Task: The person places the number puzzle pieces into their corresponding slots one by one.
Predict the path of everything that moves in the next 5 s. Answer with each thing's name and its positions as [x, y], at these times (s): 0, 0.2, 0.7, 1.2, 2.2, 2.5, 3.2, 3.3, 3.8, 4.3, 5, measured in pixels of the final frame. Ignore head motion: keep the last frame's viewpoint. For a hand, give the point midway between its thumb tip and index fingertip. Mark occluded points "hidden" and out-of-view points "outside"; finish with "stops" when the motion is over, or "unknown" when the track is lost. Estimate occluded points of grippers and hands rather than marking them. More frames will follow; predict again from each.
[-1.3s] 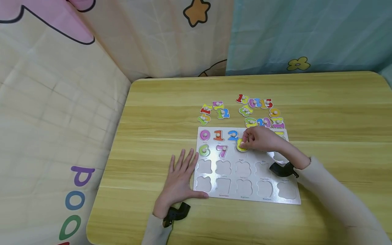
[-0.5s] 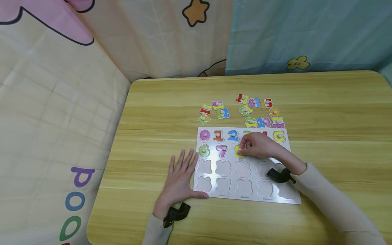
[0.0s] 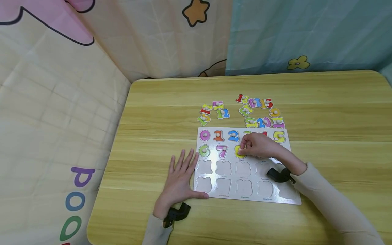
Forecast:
orange number 9 puzzle piece: [274, 112] [274, 112] [274, 112] [274, 112] [274, 112] [275, 112] [275, 111] [272, 114] [259, 150] stops
right hand: [240, 153] [240, 153] [240, 153] [238, 151] [268, 116] [274, 112] [274, 112] [272, 115] [260, 152] [259, 156] [255, 129]

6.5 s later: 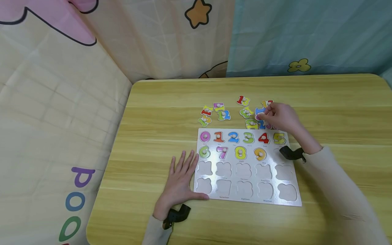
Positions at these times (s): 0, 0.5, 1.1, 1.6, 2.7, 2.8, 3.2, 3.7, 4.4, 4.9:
blue and pink number 10 puzzle piece: [261, 114] [280, 145] [281, 155] stops
yellow and red number 11 puzzle piece: [207, 110] [207, 110] [207, 110] [207, 110] [207, 110] [207, 110] [207, 110] [205, 112] [206, 112] [211, 157]
right hand: [263, 117] [281, 147] [283, 157] [283, 157] [270, 146] [260, 138] [223, 114] [206, 111] [208, 113] [211, 157]

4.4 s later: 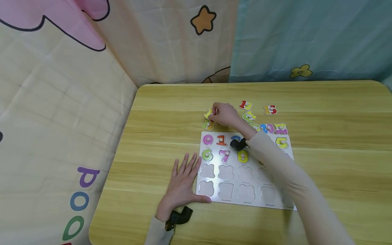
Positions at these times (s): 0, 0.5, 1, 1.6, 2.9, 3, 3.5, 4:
yellow and red number 11 puzzle piece: [210, 115] [215, 159] [209, 171] stops
green and blue number 12 puzzle piece: [227, 119] [227, 119] [227, 119] [227, 119] [227, 119] [227, 120] [226, 120] [226, 127]
right hand: [211, 116] [214, 159] [208, 171] [206, 172] [226, 117] [226, 117] [225, 119] [226, 127]

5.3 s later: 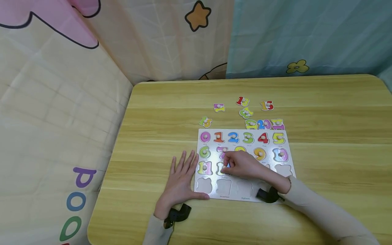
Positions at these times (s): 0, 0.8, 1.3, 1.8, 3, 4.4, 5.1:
yellow and green number 13 puzzle piece: [246, 113] [246, 113] [246, 113] [245, 114] [246, 130] [243, 169] [242, 170]
right hand: [223, 170] [223, 170] [239, 131] [248, 114] [245, 131] [242, 172] [243, 172]

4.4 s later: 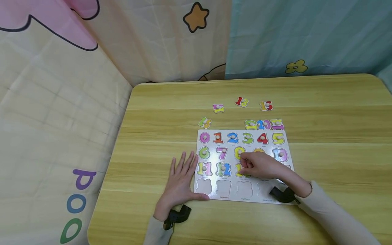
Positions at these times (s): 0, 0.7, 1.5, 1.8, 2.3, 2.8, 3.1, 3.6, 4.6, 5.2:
pink and yellow number 14 puzzle piece: [277, 125] [277, 125] [277, 125] [279, 124] [283, 122] [267, 158] [263, 170] stops
right hand: [241, 172] [243, 172] [277, 123] [277, 124] [281, 122] [267, 157] [262, 170] [262, 173] [266, 155] [268, 103]

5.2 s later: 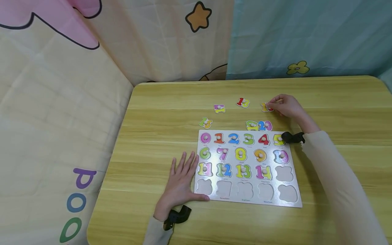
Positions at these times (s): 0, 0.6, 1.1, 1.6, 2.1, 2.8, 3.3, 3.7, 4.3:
orange and red number 15 puzzle piece: [267, 107] [270, 107] [284, 137] [286, 172] [284, 173] [283, 173] [283, 175] [283, 175] hidden
right hand: [269, 104] [272, 106] [285, 137] [289, 172] [285, 175] [285, 176] [269, 156] [225, 130] [204, 123]

